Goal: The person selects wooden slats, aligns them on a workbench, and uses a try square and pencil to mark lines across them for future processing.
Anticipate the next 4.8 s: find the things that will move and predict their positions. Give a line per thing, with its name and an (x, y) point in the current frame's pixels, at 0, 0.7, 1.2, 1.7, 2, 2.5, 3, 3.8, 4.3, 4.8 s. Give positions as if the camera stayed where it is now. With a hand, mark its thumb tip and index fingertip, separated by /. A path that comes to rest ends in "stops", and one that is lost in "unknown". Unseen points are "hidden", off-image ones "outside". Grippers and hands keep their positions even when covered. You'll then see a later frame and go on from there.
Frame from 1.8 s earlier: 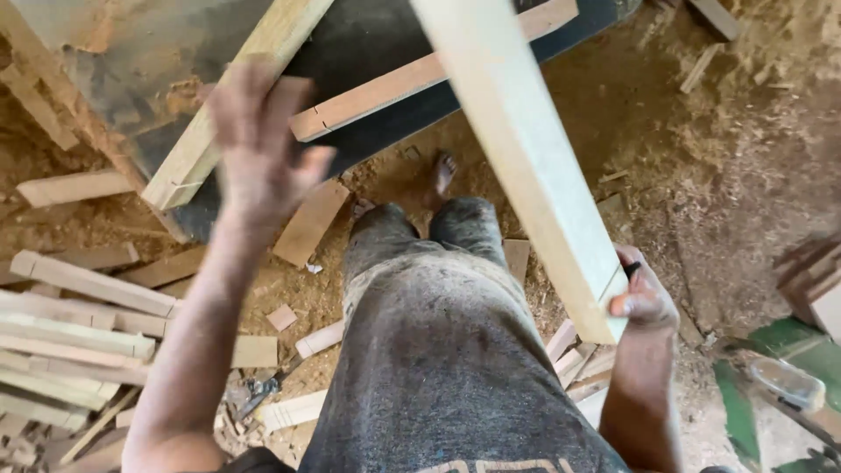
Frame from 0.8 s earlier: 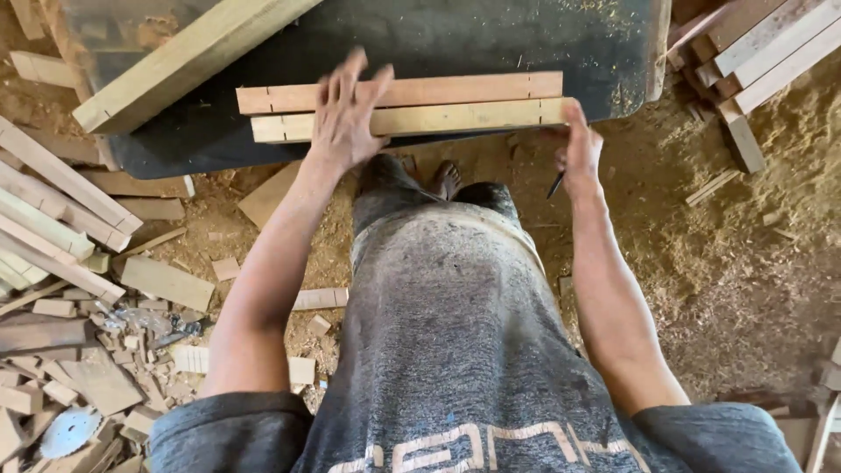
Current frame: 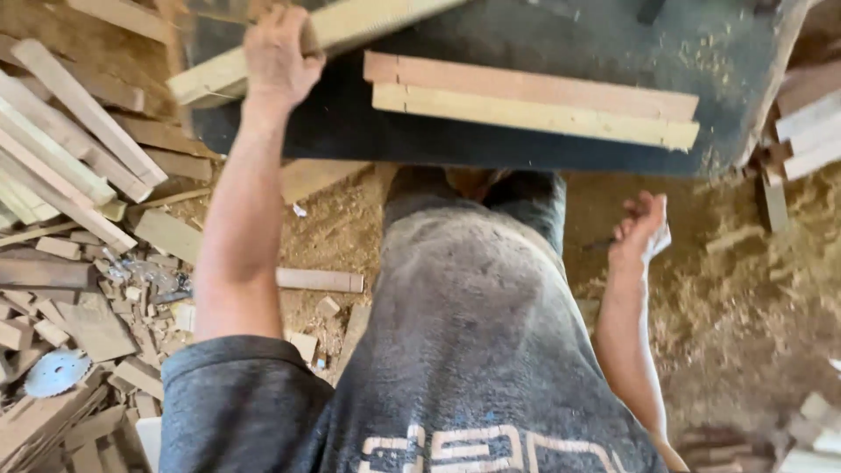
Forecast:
tan yellow wooden slat: (335, 29) (379, 153) (493, 140) (507, 138) (522, 138) (522, 138) (528, 139) (516, 142) (516, 145) (529, 145)
black pencil: (605, 242) (584, 227) (637, 217) (627, 215) (659, 203) (655, 205) (677, 200) (674, 201) (707, 129) (699, 168)
left hand: (322, 62)/(305, 31) (405, 151)/(394, 154) (508, 158)/(490, 163) (365, 128)/(349, 110) (384, 129)/(360, 104) (379, 129)/(357, 108) (391, 127)/(366, 106) (386, 132)/(364, 109) (366, 84)/(360, 73) (382, 84)/(369, 72)
right hand: (665, 201)/(642, 199) (557, 197)/(560, 180) (645, 171)/(639, 178) (644, 166)/(644, 166) (664, 155)/(690, 147) (655, 153)/(676, 142) (669, 158)/(686, 144) (662, 159)/(681, 148) (677, 119)/(678, 117) (684, 126)/(697, 115)

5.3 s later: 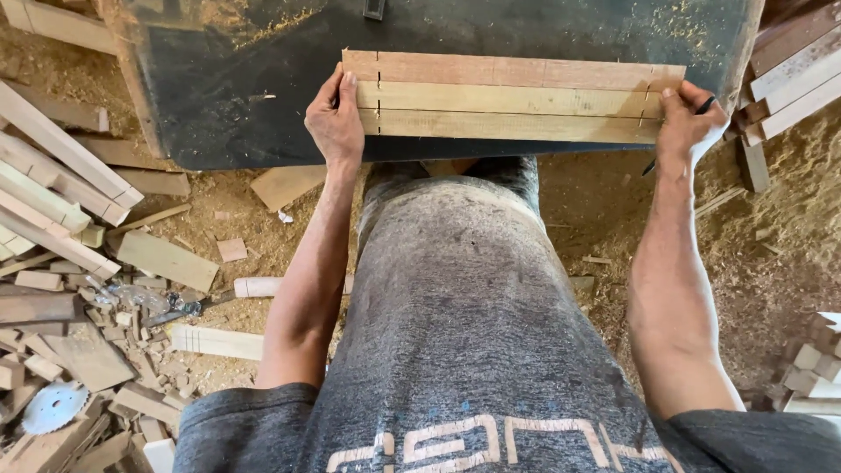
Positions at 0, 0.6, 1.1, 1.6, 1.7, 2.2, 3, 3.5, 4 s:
steel try square with black handle: (374, 8) hidden hidden outside outside (532, 90) (690, 169) (680, 169) (661, 192)
black pencil: (679, 135) (682, 140) (676, 168) (617, 205) (606, 208) (549, 185) (641, 187) (642, 192) (626, 210)
left hand: (351, 78)/(339, 67) (351, 81)/(340, 68) (302, 48)/(295, 43) outside (382, 3)/outside (496, 166)/(498, 153) (343, 91)/(333, 79) (350, 92)/(340, 78) (349, 94)/(343, 82)
right hand: (668, 93)/(680, 82) (671, 97)/(680, 86) (686, 108)/(700, 100) (585, 212)/(583, 202) (573, 215)/(572, 207) (519, 150)/(511, 146) (700, 128)/(686, 145) (678, 132)/(673, 133) (670, 154)/(670, 151)

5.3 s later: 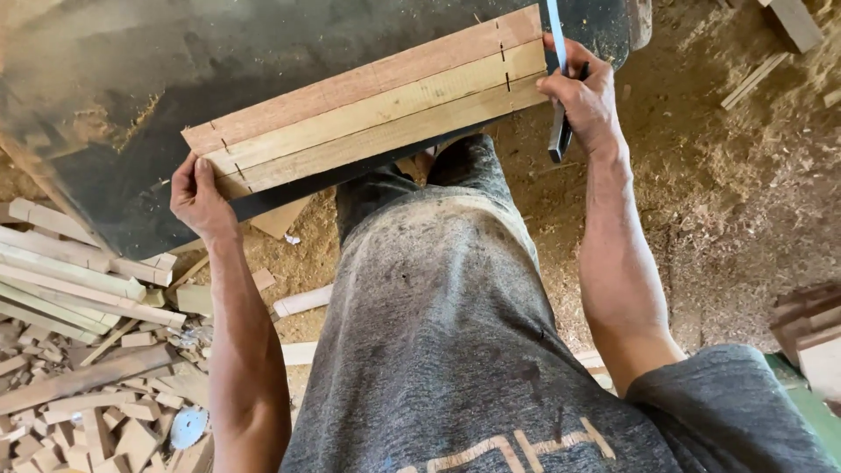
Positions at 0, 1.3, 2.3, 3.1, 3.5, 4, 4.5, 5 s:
steel try square with black handle: (560, 59) (561, 34) (544, 28) (550, 32) (549, 22) outside (572, 2) (577, 11)
black pencil: (578, 79) (590, 68) (585, 98) (575, 94) (585, 90) (596, 85) (591, 91) (591, 97)
left hand: (202, 162)/(194, 153) (210, 160)/(203, 150) (208, 157)/(203, 147) (202, 155)/(194, 147) (209, 152)/(206, 152) (212, 158)/(209, 149) (213, 156)/(218, 146) (216, 155)/(219, 144)
right hand: (544, 82)/(542, 39) (549, 79)/(549, 49) (542, 74)/(538, 47) (540, 72)/(541, 34) (547, 73)/(552, 40) (552, 68)/(558, 36) (550, 69)/(556, 49) (553, 68)/(564, 43)

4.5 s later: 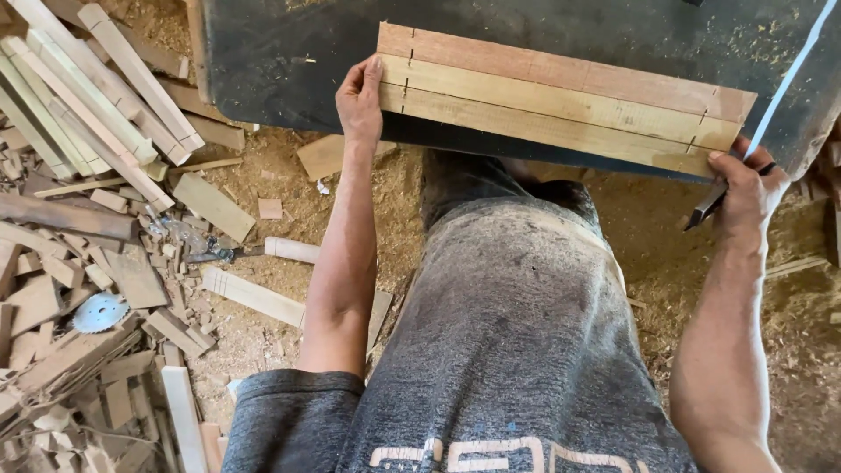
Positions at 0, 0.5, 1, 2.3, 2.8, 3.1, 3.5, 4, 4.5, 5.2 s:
reddish wooden slat: (562, 72) (564, 70) (554, 71) (541, 66) (542, 74) (544, 74) (540, 72) (551, 75) (562, 74) (560, 73)
steel try square with black handle: (770, 112) (769, 122) (784, 113) (741, 99) (753, 116) (757, 113) (749, 112) (764, 94) (778, 81) (771, 89)
black pencil: (738, 193) (735, 198) (750, 185) (762, 154) (719, 182) (717, 182) (719, 183) (725, 183) stops
left hand: (378, 63)/(382, 59) (379, 64)/(383, 58) (377, 50)/(377, 40) (382, 31)/(384, 35) (375, 50)/(371, 41) (374, 50)/(372, 42) (373, 50)/(372, 44) (366, 53)/(363, 49) (382, 50)/(376, 41) (380, 49)/(379, 43)
right hand: (714, 157)/(726, 143) (718, 157)/(735, 142) (736, 140)/(748, 120) (713, 115)/(732, 125) (714, 116)/(716, 143) (719, 116)/(719, 144) (715, 118)/(718, 145) (709, 118)/(721, 139) (726, 118)/(729, 134) (723, 121)/(727, 141)

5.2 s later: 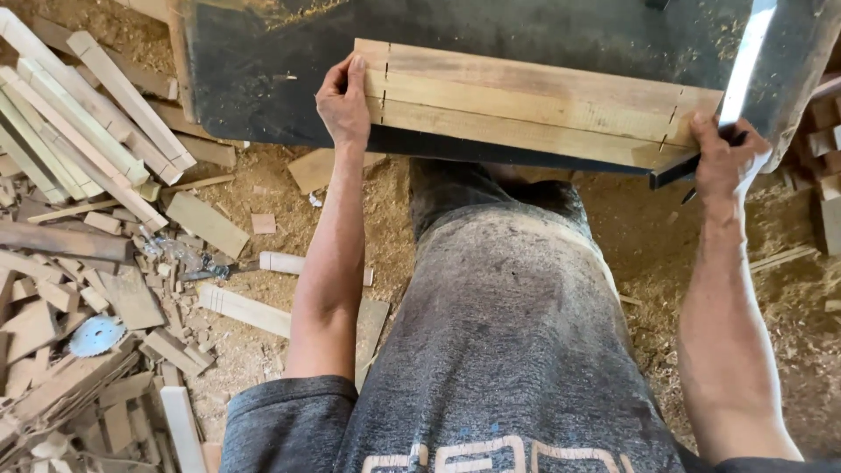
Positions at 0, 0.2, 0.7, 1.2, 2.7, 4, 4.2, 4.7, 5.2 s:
reddish wooden slat: (535, 79) (534, 80) (536, 79) (529, 78) (530, 79) (526, 61) (524, 63) (523, 79) (519, 78)
pale yellow wooden slat: (528, 108) (528, 108) (530, 106) (522, 107) (522, 109) (514, 109) stops
steel try square with black handle: (738, 85) (739, 79) (738, 84) (730, 88) (731, 89) (744, 76) (731, 81) (730, 98) (738, 108)
black pencil: (706, 177) (704, 176) (708, 176) (702, 177) (703, 177) (753, 146) (736, 149) (736, 137) (723, 144)
left hand: (358, 63)/(357, 58) (357, 58)/(356, 54) (360, 63)/(358, 59) (359, 58)/(358, 55) (359, 58)/(358, 54) (379, 41)/(355, 22) (373, 40)/(369, 37) (367, 59)/(368, 54) (354, 64)/(348, 55)
right hand: (696, 119)/(700, 137) (697, 116)/(702, 136) (695, 119)/(700, 138) (692, 116)/(699, 140) (695, 114)/(699, 135) (710, 95)/(732, 93) (697, 102)/(764, 92) (696, 117)/(705, 127) (701, 116)/(695, 127)

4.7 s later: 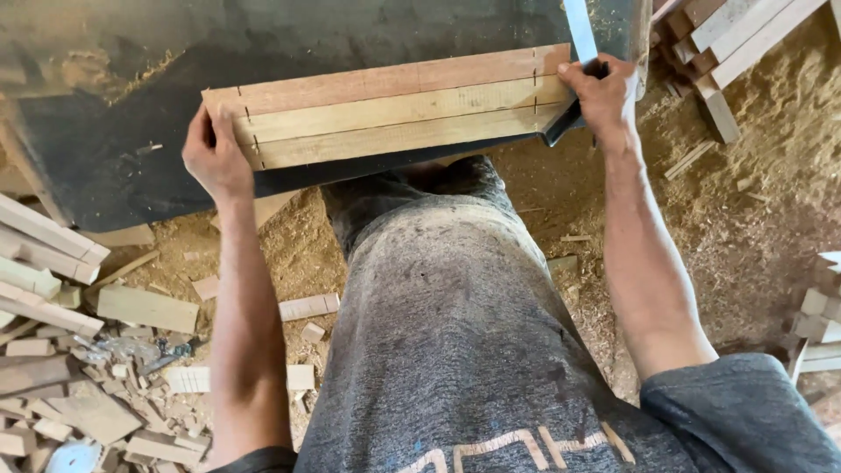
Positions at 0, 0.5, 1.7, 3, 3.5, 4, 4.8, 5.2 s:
steel try square with black handle: (583, 42) (592, 50) (606, 22) (631, 54) (624, 39) (602, 38) (635, 64) (377, 100)
black pencil: (601, 76) (591, 86) (584, 111) (618, 110) (602, 116) hidden hidden (429, 201)
left hand: (226, 110)/(227, 103) (216, 118)/(207, 110) (216, 118)/(207, 108) (242, 118)/(210, 113) (214, 126)/(206, 115) (210, 122)/(207, 112) (222, 131)/(182, 116) (374, 213)/(384, 168)
right hand: (561, 68)/(572, 75) (564, 67)/(564, 77) (570, 60)/(572, 61) (599, 50)/(612, 55) (591, 59)/(609, 61) (585, 73)/(595, 72) (586, 76)/(589, 88) (400, 165)/(402, 175)

